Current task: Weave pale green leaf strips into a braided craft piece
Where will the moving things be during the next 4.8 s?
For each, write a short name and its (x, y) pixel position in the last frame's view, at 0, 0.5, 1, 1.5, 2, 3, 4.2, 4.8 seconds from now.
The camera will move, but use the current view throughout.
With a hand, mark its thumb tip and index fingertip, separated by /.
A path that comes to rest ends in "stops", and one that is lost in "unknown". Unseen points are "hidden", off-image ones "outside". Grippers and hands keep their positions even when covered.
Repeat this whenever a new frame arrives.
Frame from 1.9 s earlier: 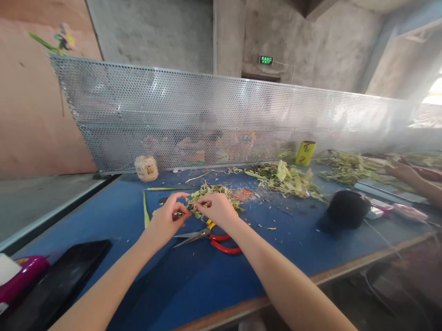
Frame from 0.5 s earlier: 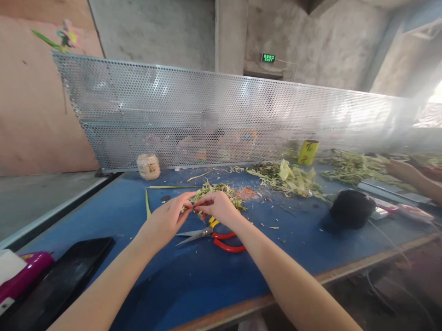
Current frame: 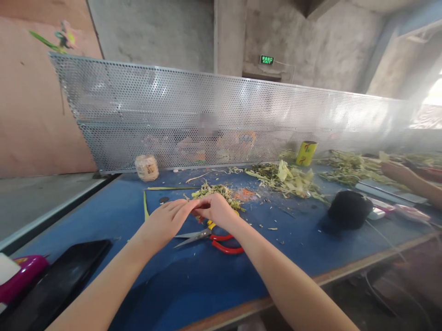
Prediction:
left hand: (185, 214)/(196, 203) (190, 210)/(183, 179) (191, 210)/(197, 186) (195, 210)/(198, 186) (193, 213)/(205, 195) (197, 212)/(189, 183) (199, 211)/(184, 183) (200, 212)/(184, 184)
right hand: (191, 213)/(189, 214) (191, 206)/(194, 209) (192, 207)/(197, 209) (198, 205)/(200, 207) (192, 204)/(198, 209) (195, 207)/(194, 205) (195, 206)/(195, 206) (199, 202)/(192, 205)

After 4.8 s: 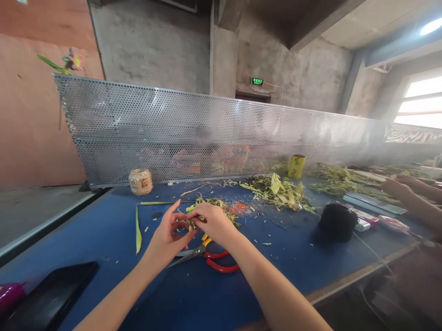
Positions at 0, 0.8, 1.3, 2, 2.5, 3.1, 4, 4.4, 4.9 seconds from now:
pale green braided leaf piece: (192, 223) (190, 224) (191, 224) (192, 225) (188, 225) (184, 225) (189, 221) (186, 219) (179, 221)
left hand: (196, 228)/(180, 200) (188, 219)/(179, 198) (188, 219)/(176, 195) (188, 223)/(174, 194) (185, 218)/(175, 196) (181, 216)/(173, 203) (186, 218)/(179, 214) (182, 220)/(175, 215) (180, 224)/(174, 219)
right hand: (195, 218)/(188, 221) (193, 220)/(183, 225) (195, 217)/(180, 216) (195, 218)/(180, 216) (194, 217)/(179, 217) (190, 219)/(184, 204) (195, 217)/(191, 195) (186, 222)/(183, 209) (179, 242)/(167, 243)

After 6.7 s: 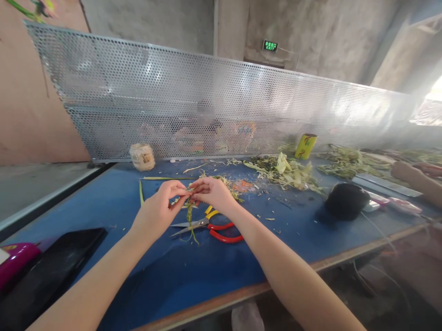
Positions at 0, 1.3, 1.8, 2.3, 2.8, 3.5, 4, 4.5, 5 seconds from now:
left hand: (185, 197)/(182, 190) (187, 200)/(192, 178) (188, 201)/(185, 169) (189, 200)/(180, 170) (189, 205)/(189, 176) (197, 200)/(185, 174) (196, 198)/(187, 177) (185, 191)/(183, 179) (187, 198)/(181, 177)
right hand: (189, 198)/(192, 188) (190, 195)/(195, 189) (193, 196)/(195, 189) (192, 197)/(194, 190) (189, 197)/(195, 189) (197, 193)/(193, 188) stops

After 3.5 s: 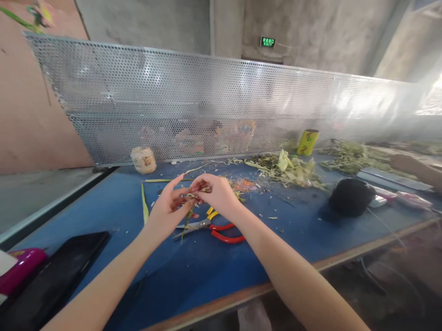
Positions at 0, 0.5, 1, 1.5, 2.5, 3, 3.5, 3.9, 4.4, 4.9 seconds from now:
left hand: (198, 201)/(185, 176) (196, 199)/(187, 179) (185, 192)/(184, 181) (187, 199)/(181, 179) (189, 196)/(184, 179) (190, 198)/(179, 174) (190, 198)/(176, 172) (188, 198)/(178, 176) (183, 200)/(174, 175) (193, 202)/(186, 185)
right hand: (198, 194)/(193, 190) (200, 193)/(192, 194) (198, 191)/(188, 191) (196, 192)/(184, 190) (194, 193)/(184, 192) (195, 192)/(186, 192) (193, 193)/(185, 193) (194, 191)/(188, 187) (193, 201)/(191, 199) (193, 201)/(188, 204)

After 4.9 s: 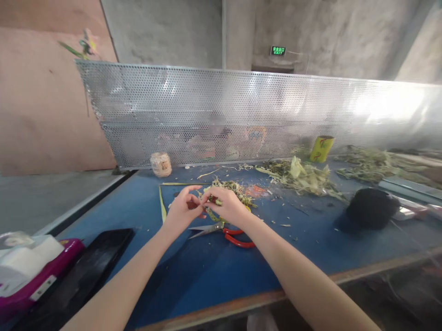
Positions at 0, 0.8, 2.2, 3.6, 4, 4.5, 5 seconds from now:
pale green braided leaf piece: (209, 211) (209, 206) (208, 200) (210, 202) (213, 200) (210, 201) (206, 204)
left hand: (209, 204)/(202, 188) (206, 204)/(202, 188) (204, 204)/(206, 197) (212, 200)/(202, 186) (211, 197)/(198, 180) (208, 197)/(194, 180) (203, 195)/(191, 183)
right hand: (209, 203)/(205, 206) (213, 201)/(207, 196) (210, 203)/(209, 186) (207, 198)/(206, 190) (211, 192)/(211, 185) (210, 189)/(210, 184) (210, 198)/(201, 197)

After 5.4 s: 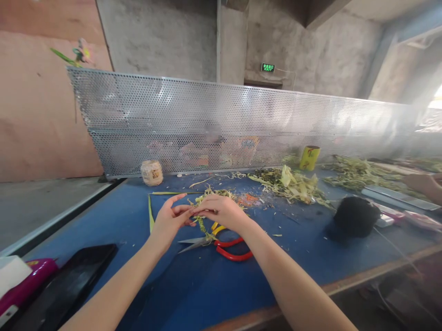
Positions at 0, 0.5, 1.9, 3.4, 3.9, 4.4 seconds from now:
left hand: (196, 209)/(186, 196) (198, 209)/(189, 197) (196, 210)/(191, 191) (195, 211)/(186, 202) (196, 210)/(183, 182) (197, 209)/(178, 184)
right hand: (200, 213)/(191, 214) (201, 218)/(197, 220) (204, 209)/(205, 198) (195, 214)/(199, 209) (200, 208)/(201, 207) (200, 206)/(200, 205)

